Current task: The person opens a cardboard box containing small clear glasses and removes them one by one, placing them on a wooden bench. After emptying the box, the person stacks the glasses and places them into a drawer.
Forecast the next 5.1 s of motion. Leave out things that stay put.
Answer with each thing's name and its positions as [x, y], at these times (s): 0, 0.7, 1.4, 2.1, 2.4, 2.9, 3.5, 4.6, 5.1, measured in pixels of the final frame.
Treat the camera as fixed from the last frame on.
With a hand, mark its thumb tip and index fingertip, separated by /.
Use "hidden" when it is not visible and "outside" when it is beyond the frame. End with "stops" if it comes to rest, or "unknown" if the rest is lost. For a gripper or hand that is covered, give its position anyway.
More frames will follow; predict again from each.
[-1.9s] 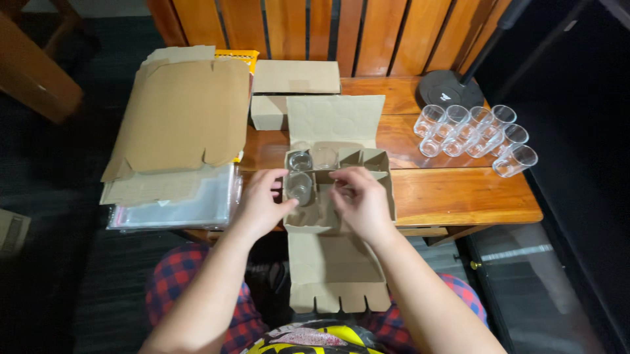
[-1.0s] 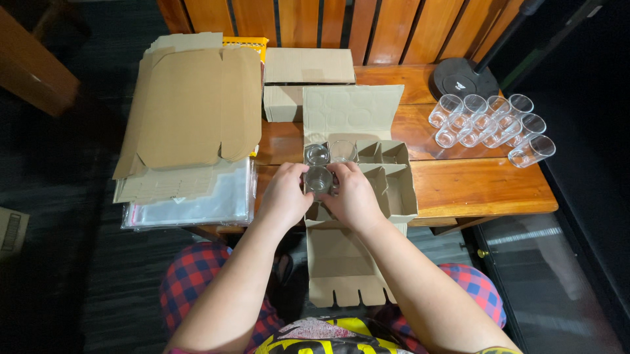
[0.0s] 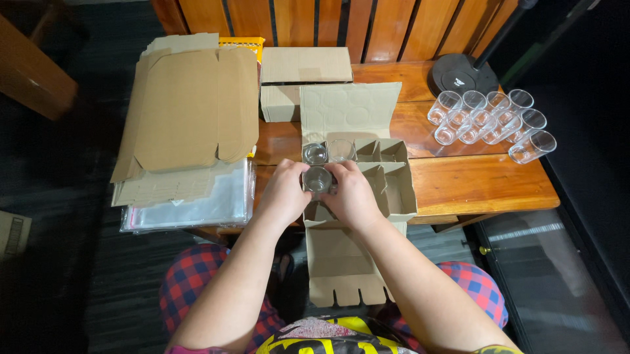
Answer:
small clear shot glass: [316, 181] [324, 175] [411, 160] [507, 159] [517, 145] [514, 144] [512, 144] stops
left hand: [309, 198]/[305, 172] [316, 193]/[313, 158] [407, 179]/[407, 145] [499, 167]/[496, 141] [510, 155]/[505, 135] [509, 152]/[502, 135] [514, 157]/[499, 139] [335, 152]/[333, 139] [334, 161]/[336, 141]
right hand: [321, 200]/[327, 169] [326, 194]/[334, 160] [403, 183]/[425, 147] [497, 167]/[526, 153] [508, 154]/[534, 145] [509, 152]/[534, 147] [509, 155]/[531, 152] [387, 156]/[388, 148] [360, 159]/[349, 138]

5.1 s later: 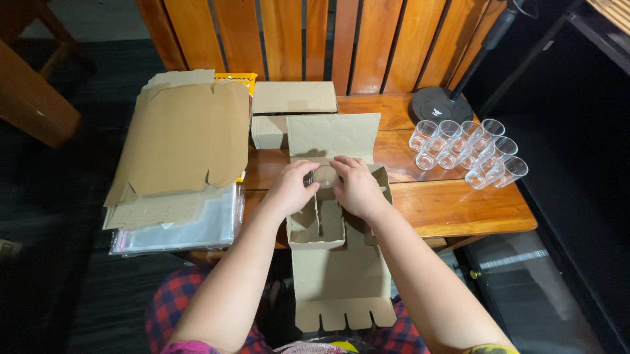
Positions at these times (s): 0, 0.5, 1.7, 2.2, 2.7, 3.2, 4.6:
small clear shot glass: [326, 177] [326, 177] [327, 176] [327, 175] [327, 174] [325, 170] [471, 169]
left hand: [317, 185]/[319, 166] [320, 186]/[319, 164] [326, 188]/[320, 164] [325, 187]/[319, 165] [323, 186]/[319, 164] [324, 183]/[323, 157] [468, 186]/[460, 166]
right hand: [341, 183]/[331, 164] [338, 187]/[333, 164] [331, 187]/[333, 163] [332, 187]/[333, 162] [330, 187]/[332, 163] [331, 185]/[334, 159] [460, 182]/[484, 174]

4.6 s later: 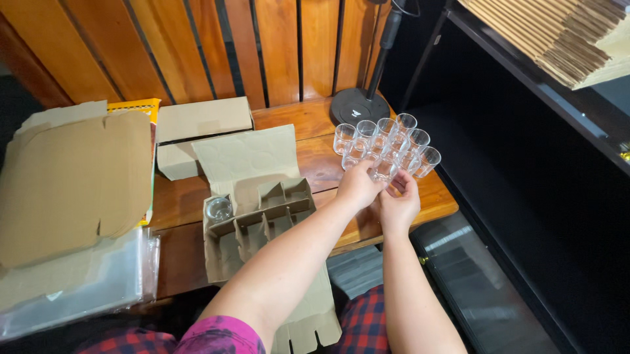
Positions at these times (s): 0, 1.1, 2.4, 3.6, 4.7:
small clear shot glass: [219, 208] [219, 208] [212, 207] [213, 203] [292, 176]
left hand: [385, 185]/[377, 166] [387, 188]/[381, 179] [202, 221]/[201, 199] [202, 221]/[198, 198] [293, 190]/[279, 173]
right hand: [378, 182]/[398, 170] [378, 181]/[396, 179] [221, 215]/[215, 201] [205, 219]/[215, 199] [284, 197]/[298, 167]

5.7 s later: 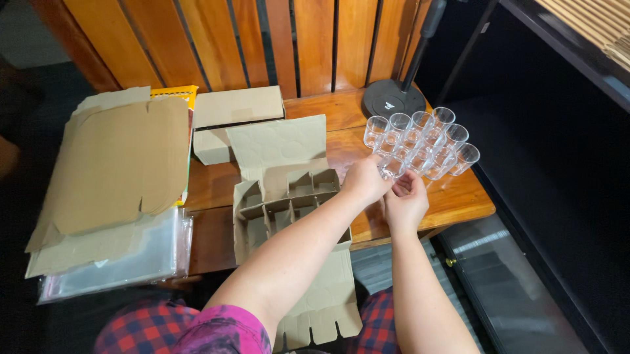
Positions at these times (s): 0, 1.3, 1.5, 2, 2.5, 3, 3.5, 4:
left hand: [390, 182]/[383, 165] [321, 203]/[312, 175] [242, 260]/[241, 252] [259, 332]/[261, 327] [241, 343]/[250, 314] [235, 295]/[226, 274] [248, 244]/[241, 232] [250, 226]/[246, 227]
right hand: [386, 182]/[405, 171] [393, 197]/[403, 200] [378, 229]/[386, 239] [341, 316]/[348, 314] [360, 339]/[351, 294] [349, 263]/[355, 228] [325, 224]/[328, 208] [328, 210]/[335, 205]

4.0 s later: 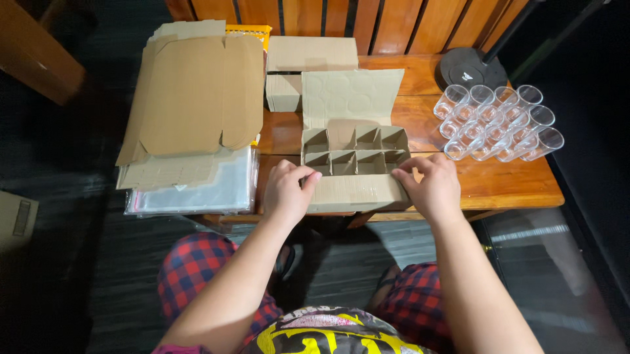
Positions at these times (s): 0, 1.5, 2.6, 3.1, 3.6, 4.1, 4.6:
cardboard box with dividers: [355, 168] [354, 165] [350, 161] [348, 159] [344, 158] [345, 163] [351, 163]
left hand: [317, 178]/[312, 178] [322, 178]/[330, 169] [333, 169]/[332, 159] [335, 166]/[333, 160] [329, 161]/[327, 156] [331, 164]/[330, 159] [326, 144]/[317, 123]
right hand: [398, 174]/[404, 170] [365, 207]/[365, 190] [369, 210]/[390, 174] [375, 212]/[393, 173] [384, 204]/[388, 172] [385, 206]/[387, 173] [394, 212]/[391, 177]

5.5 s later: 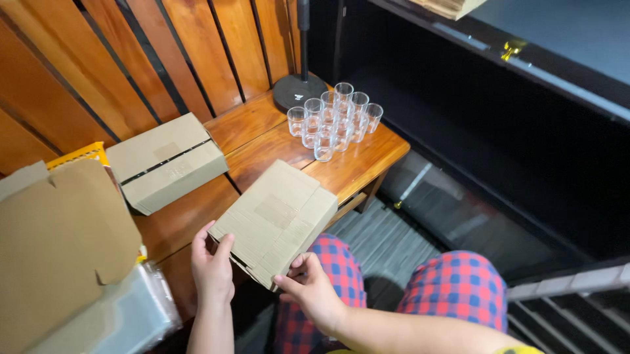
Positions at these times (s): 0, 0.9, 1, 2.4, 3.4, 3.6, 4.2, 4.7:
cardboard box with dividers: [275, 221] [416, 88] [418, 77] [380, 70] stops
left hand: [229, 235]/[213, 222] [378, 104]/[359, 89] [382, 91]/[364, 76] [350, 76]/[339, 70] [349, 63]/[340, 58] [334, 92]/[325, 85] [316, 157]/[304, 148] [325, 164]/[311, 142]
right hand: [277, 277]/[294, 268] [420, 135]/[430, 132] [422, 119]/[432, 117] [391, 98]/[388, 91] [410, 109]/[405, 104] [402, 128]/[401, 123] [334, 168]/[341, 151] [328, 164]/[337, 145]

